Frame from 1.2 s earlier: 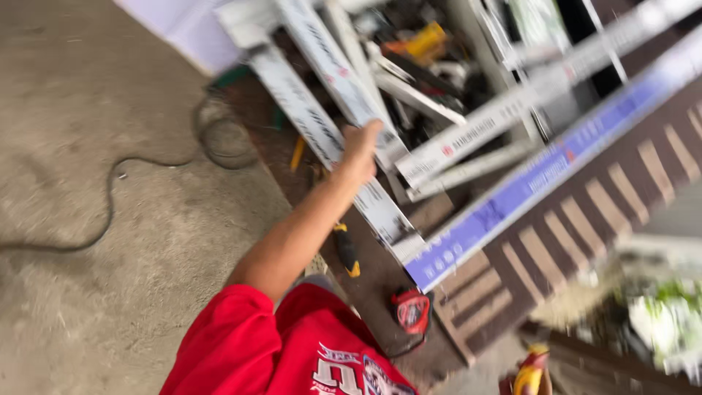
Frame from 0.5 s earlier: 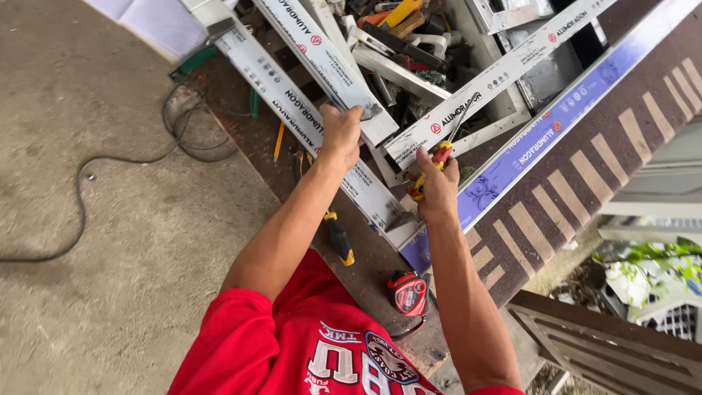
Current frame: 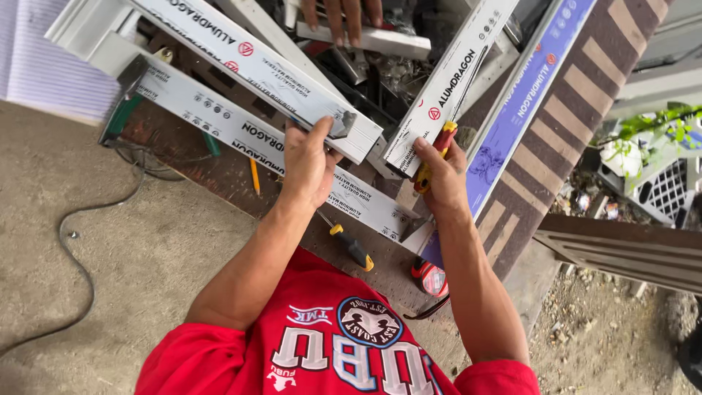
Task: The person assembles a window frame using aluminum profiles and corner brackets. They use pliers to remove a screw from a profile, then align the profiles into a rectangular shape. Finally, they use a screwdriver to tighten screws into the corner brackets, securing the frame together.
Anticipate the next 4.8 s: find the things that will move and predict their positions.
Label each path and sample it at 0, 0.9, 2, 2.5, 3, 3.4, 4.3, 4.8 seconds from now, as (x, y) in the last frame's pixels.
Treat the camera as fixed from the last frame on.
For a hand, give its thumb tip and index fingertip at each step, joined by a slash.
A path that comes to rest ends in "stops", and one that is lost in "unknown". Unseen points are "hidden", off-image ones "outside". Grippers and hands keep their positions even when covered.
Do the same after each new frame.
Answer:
red and yellow screwdriver: (440, 146) (513, 146) (581, 136) (555, 128) (477, 125) (474, 123) (452, 137) (451, 138)
white aluminum profile with corner brackets: (258, 64) (341, 57) (363, 89) (368, 88) (302, 87) (271, 70) (281, 60) (276, 50)
white Alumdragon aluminum profile: (455, 75) outside (573, 1) (535, 14) (452, 45) (462, 53) (449, 42) (457, 6)
left hand: (329, 119)/(328, 109) (388, 93)/(371, 74) (397, 119)/(383, 99) (395, 108)/(373, 90) (357, 123)/(342, 104) (347, 128)/(331, 109) (360, 112)/(340, 98) (367, 108)/(341, 99)
right hand: (422, 143)/(422, 132) (577, 60)/(521, 79) (691, 40)/(579, 68) (621, 44)/(552, 65) (475, 107)/(462, 94) (459, 118)/(448, 111) (426, 134)/(428, 123) (431, 134)/(430, 120)

